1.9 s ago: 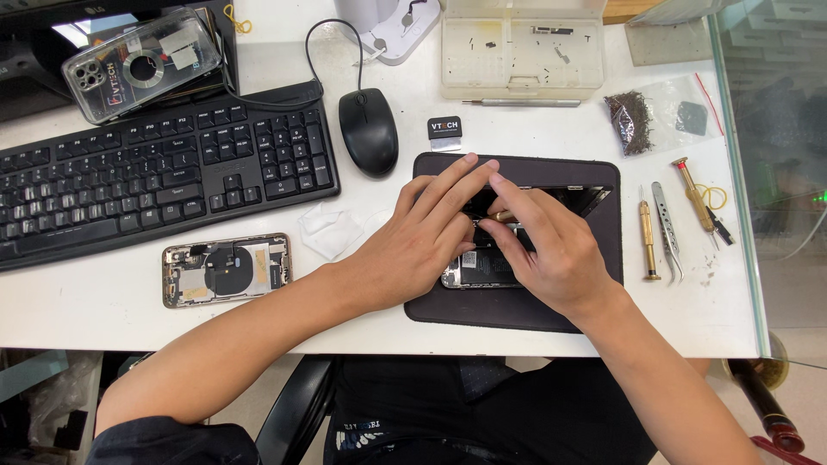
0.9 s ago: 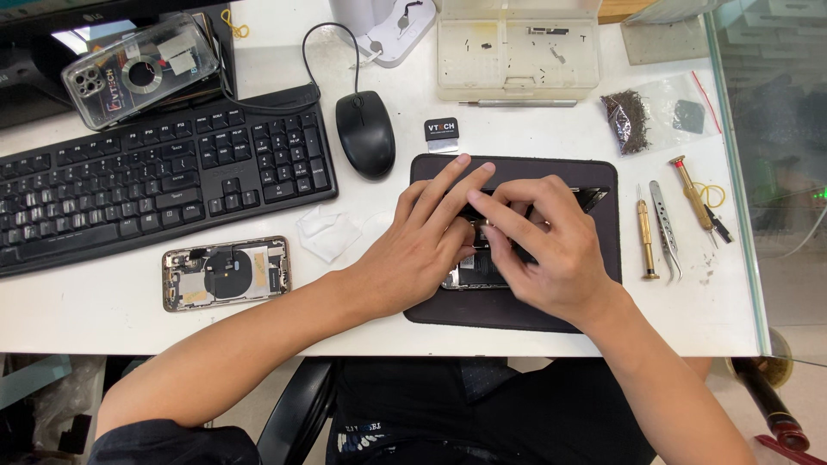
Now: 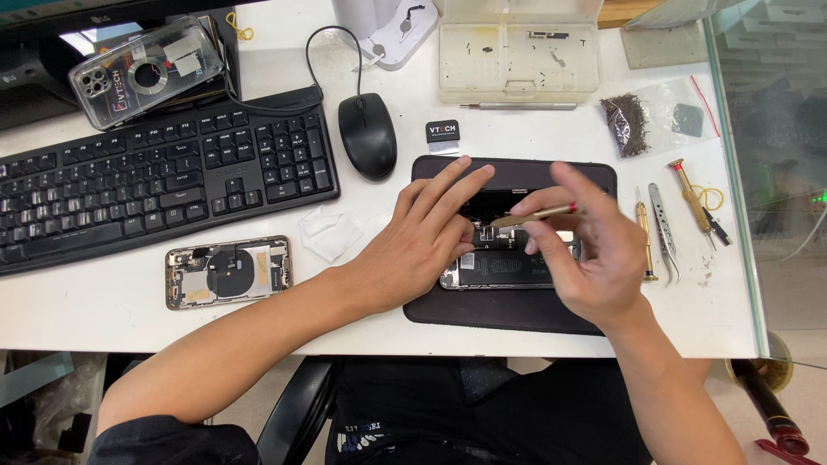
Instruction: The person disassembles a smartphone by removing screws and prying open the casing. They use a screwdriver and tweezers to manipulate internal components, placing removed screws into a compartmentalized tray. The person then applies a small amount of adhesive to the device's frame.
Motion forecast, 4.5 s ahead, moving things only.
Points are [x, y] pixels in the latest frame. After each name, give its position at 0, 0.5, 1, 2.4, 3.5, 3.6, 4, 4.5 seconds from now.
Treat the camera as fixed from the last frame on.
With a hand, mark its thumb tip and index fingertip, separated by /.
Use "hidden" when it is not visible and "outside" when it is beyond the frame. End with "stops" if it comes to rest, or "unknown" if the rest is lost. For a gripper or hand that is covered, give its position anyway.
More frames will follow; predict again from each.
gold screwdriver with red cap: [532, 216] [524, 219] [506, 257] [553, 47] [618, 197] [617, 201] [610, 210] [604, 213]
small metal bracket plate: [501, 238] [501, 238] [499, 235] [514, 61] [481, 47] stops
left hand: [472, 253]/[457, 239] [473, 254]/[458, 241] [474, 252]/[458, 238] [472, 254]/[460, 238] [465, 224]/[459, 213] [448, 150]/[439, 135] [444, 40]/[441, 31] [443, 30]/[442, 28]
right hand: [531, 223]/[556, 163] [521, 227]/[545, 160] [526, 253]/[508, 234] [539, 59]/[548, 45] [578, 197]/[567, 181] [576, 203]/[565, 188] [571, 211]/[560, 197] [575, 213]/[558, 199]

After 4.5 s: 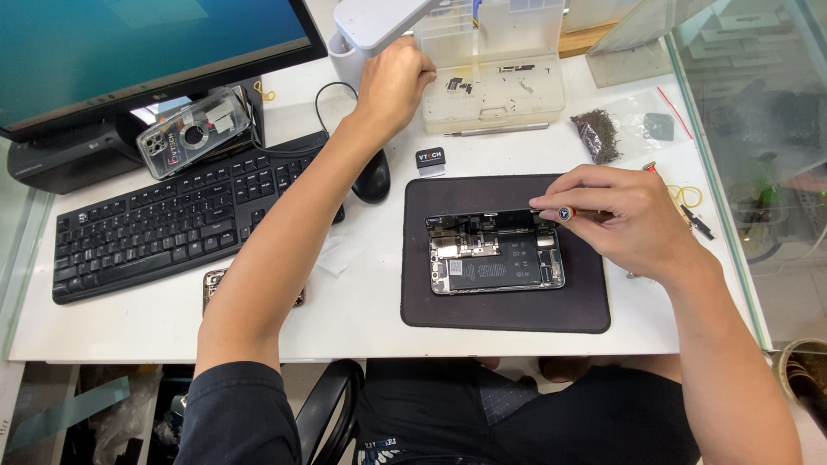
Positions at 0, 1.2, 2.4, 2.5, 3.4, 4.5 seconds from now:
gold screwdriver with red cap: [580, 214] [556, 278] [546, 271] [552, 272] [497, 244] hidden
phone display panel: [491, 222] [515, 217] stops
left hand: [432, 73]/[431, 72] [462, 311]/[477, 211] [459, 311]/[473, 202] [458, 309]/[472, 201] stops
right hand: [555, 218]/[535, 205] [532, 268]/[501, 251] [530, 263]/[498, 242] [529, 269]/[511, 239] [478, 241]/[493, 248] [478, 253]/[484, 246]

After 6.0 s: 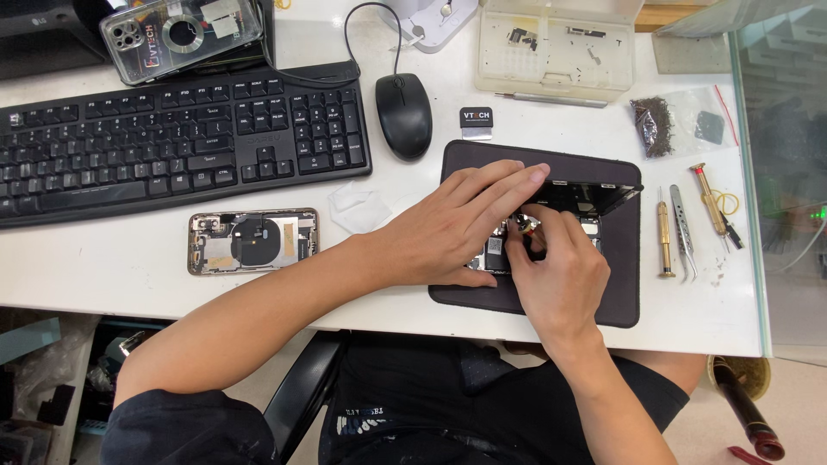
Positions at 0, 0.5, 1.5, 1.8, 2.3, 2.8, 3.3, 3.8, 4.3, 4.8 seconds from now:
gold screwdriver with red cap: [527, 226] [529, 227] [526, 226] [534, 225] [516, 227] [512, 227] [693, 239] [641, 205] [644, 210] [665, 179]
phone display panel: [571, 196] [571, 196] [571, 197] [571, 197] [571, 197] [568, 196] [566, 198] [553, 195] [552, 188] [544, 176]
left hand: [485, 295]/[540, 175] [486, 295]/[543, 173] [486, 296]/[541, 175] [486, 293]/[541, 177] [488, 295]/[542, 174] [486, 294]/[540, 173] [486, 295]/[540, 174] [494, 203]/[504, 174] [490, 194]/[499, 156] [511, 188]/[518, 131]
right hand: [514, 226]/[524, 212] [514, 224]/[527, 219] [511, 225]/[523, 224] [513, 218]/[528, 219] [504, 224]/[519, 237] [508, 225]/[519, 234] [641, 212]/[669, 191] [598, 216]/[603, 208] [601, 212]/[610, 206] [612, 190]/[618, 181]

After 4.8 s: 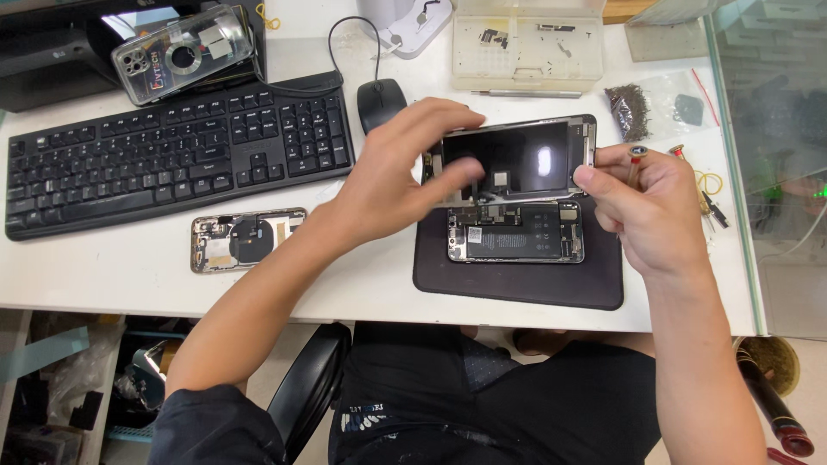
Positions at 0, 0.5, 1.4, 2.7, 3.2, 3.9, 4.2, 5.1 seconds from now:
gold screwdriver with red cap: [638, 159] [604, 175] [508, 260] [599, 236] [599, 233] [596, 235] [595, 236] hidden
phone display panel: [512, 160] [388, 139] [265, 116] [265, 132] stops
opened phone body with battery: [516, 232] [516, 232] [513, 228] [506, 252] stops
left hand: [479, 173]/[480, 118] [361, 195]/[360, 93] [270, 162]/[232, 98] [524, 299]/[550, 226] [526, 298]/[549, 226] [529, 294]/[550, 223] [528, 294]/[551, 223] [529, 294]/[547, 229]
right hand: [588, 173]/[593, 164] [563, 183]/[551, 166] [482, 277]/[481, 222] [573, 247]/[617, 190] [571, 243]/[614, 190] [570, 242]/[615, 191] [567, 244]/[611, 197] [558, 254]/[567, 248]

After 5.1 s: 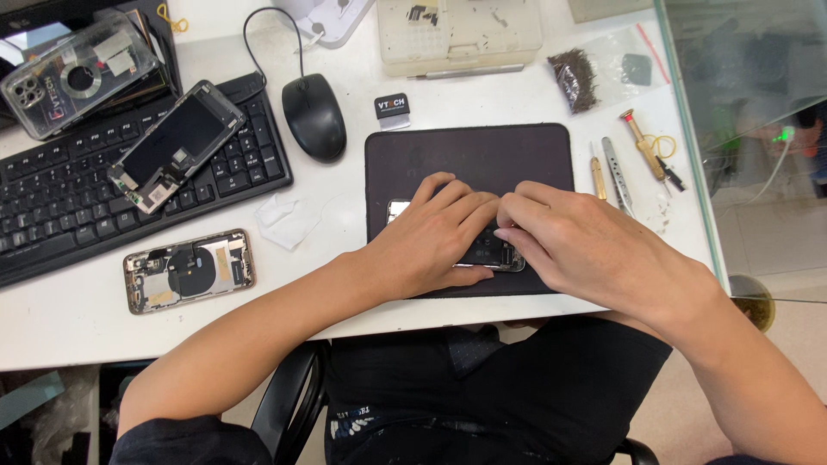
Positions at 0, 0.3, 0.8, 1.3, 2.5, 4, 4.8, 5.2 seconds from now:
gold screwdriver with red cap: hidden hidden hidden [563, 202] [549, 224] [529, 238] [562, 204] [568, 213]
left hand: [488, 278]/[498, 209] [487, 276]/[497, 208] [487, 276]/[498, 204] [503, 258]/[505, 213] [493, 238]/[472, 229] [498, 241]/[478, 232] [501, 246]/[494, 234] [494, 236]/[487, 227]
right hand: [508, 236]/[517, 228] [516, 234]/[515, 217] [512, 232]/[499, 183] [549, 213]/[580, 140] [530, 230]/[560, 191] [524, 256]/[503, 193] [552, 208]/[576, 154] [562, 212]/[601, 163]

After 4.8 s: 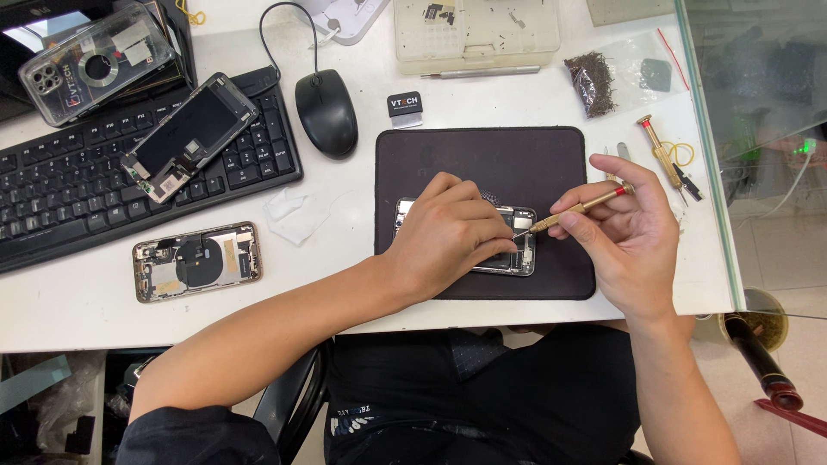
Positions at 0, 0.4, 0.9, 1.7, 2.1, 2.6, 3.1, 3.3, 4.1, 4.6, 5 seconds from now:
gold screwdriver with red cap: [575, 211] [581, 220] [576, 220] [557, 227] [545, 231] [566, 226] [581, 212] [580, 211] [575, 233] hidden hidden
left hand: [511, 252]/[504, 238] [504, 241]/[497, 232] [502, 245]/[493, 237] [502, 247]/[494, 236] [503, 246]/[497, 235] [506, 243]/[501, 234] [508, 248]/[507, 236] [511, 246]/[506, 237] [486, 222]/[483, 213] [499, 256]/[496, 247] [501, 255]/[497, 244]
right hand: [564, 214]/[592, 160] [575, 219]/[618, 170] [570, 218]/[606, 171] [526, 233]/[542, 221] [543, 244]/[518, 183] [557, 241]/[569, 156] [568, 220]/[605, 155] [568, 217]/[605, 155] [561, 235]/[597, 191] [531, 261]/[548, 249] [540, 253]/[527, 212]

